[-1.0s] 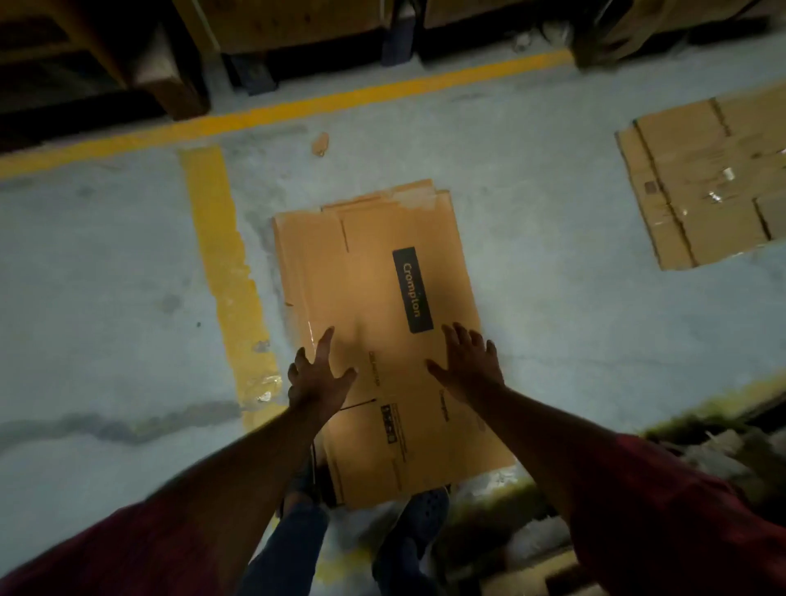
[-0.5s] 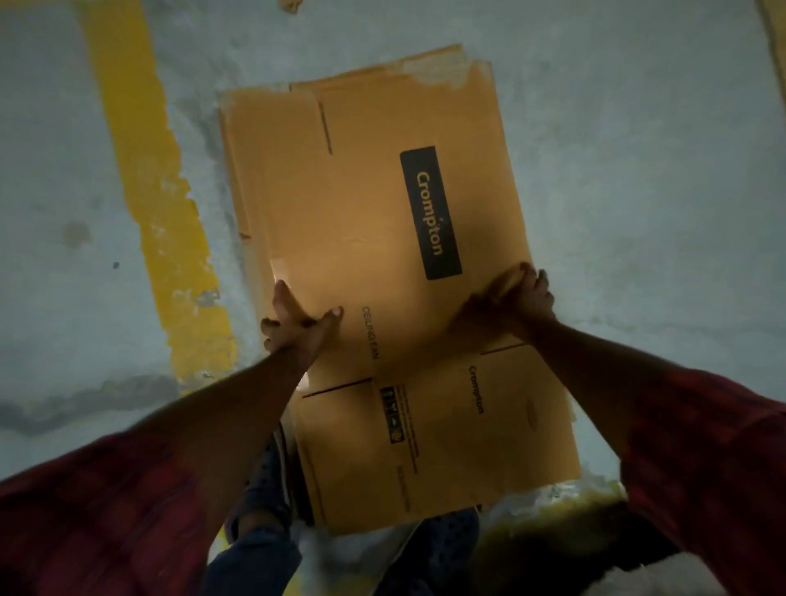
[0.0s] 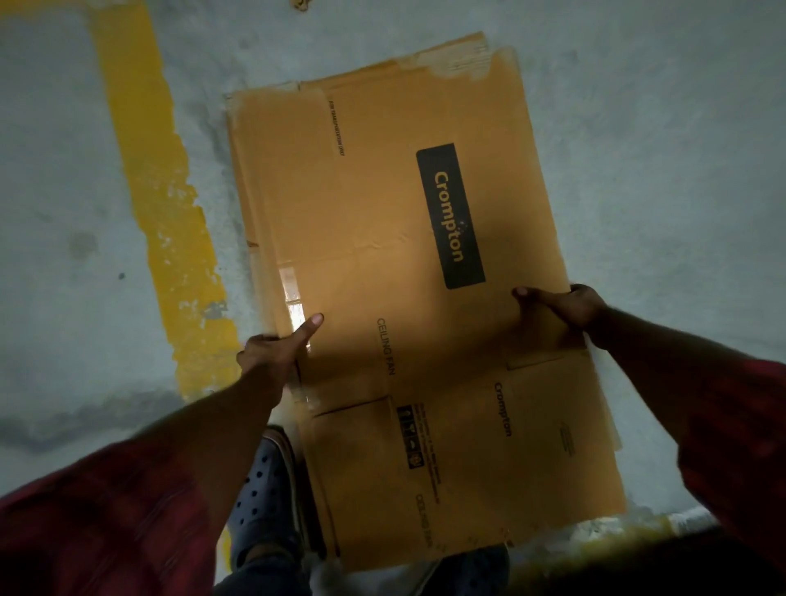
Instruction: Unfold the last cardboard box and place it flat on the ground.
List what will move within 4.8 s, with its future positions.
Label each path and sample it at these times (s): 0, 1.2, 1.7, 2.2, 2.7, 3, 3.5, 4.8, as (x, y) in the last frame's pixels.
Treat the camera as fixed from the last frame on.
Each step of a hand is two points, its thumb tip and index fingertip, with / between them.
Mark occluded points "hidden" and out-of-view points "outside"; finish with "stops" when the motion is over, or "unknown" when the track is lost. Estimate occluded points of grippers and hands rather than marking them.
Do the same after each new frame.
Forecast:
stack of flattened Crompton cardboard boxes: (418, 301) (425, 305) (432, 304) (423, 297) hidden hidden hidden outside
left hand: (317, 310)/(285, 345) (320, 322)/(326, 328) (315, 331)/(326, 330) (207, 311)/(253, 308) unknown
right hand: (518, 290)/(552, 291) (531, 279)/(556, 271) (541, 294)/(542, 279) (601, 261)/(598, 239) unknown

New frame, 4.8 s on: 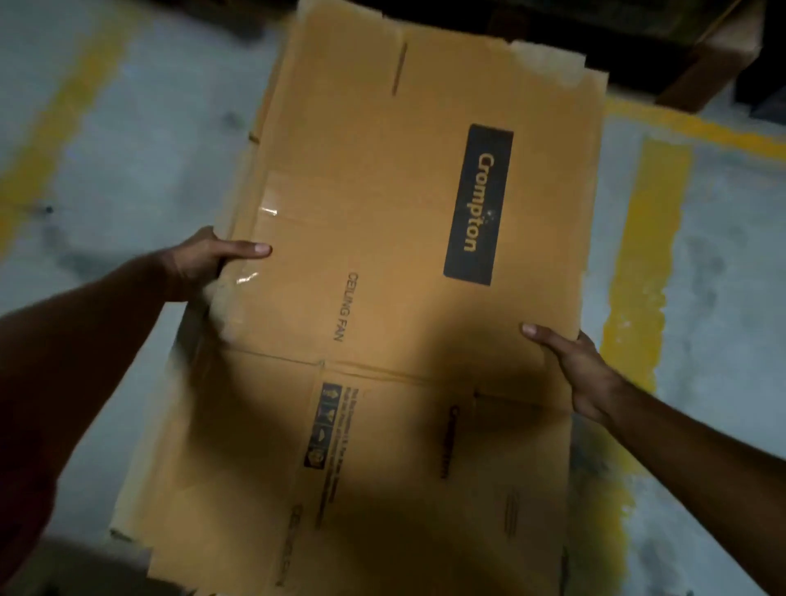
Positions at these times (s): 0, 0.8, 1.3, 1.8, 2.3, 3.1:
stack of flattened Crompton cardboard boxes: (399, 301) (414, 243) (419, 219) (421, 219) (412, 251) (416, 248)
left hand: (271, 252)/(274, 259) (343, 220)/(323, 182) (428, 301)/(399, 258) (453, 306)/(419, 267) (435, 351)/(401, 305) (460, 352)/(435, 309)
right hand: (520, 331)/(527, 320) (524, 258)/(570, 226) (447, 310)/(471, 261) (463, 320)/(544, 290) (449, 377)/(459, 374) (487, 346)/(515, 344)

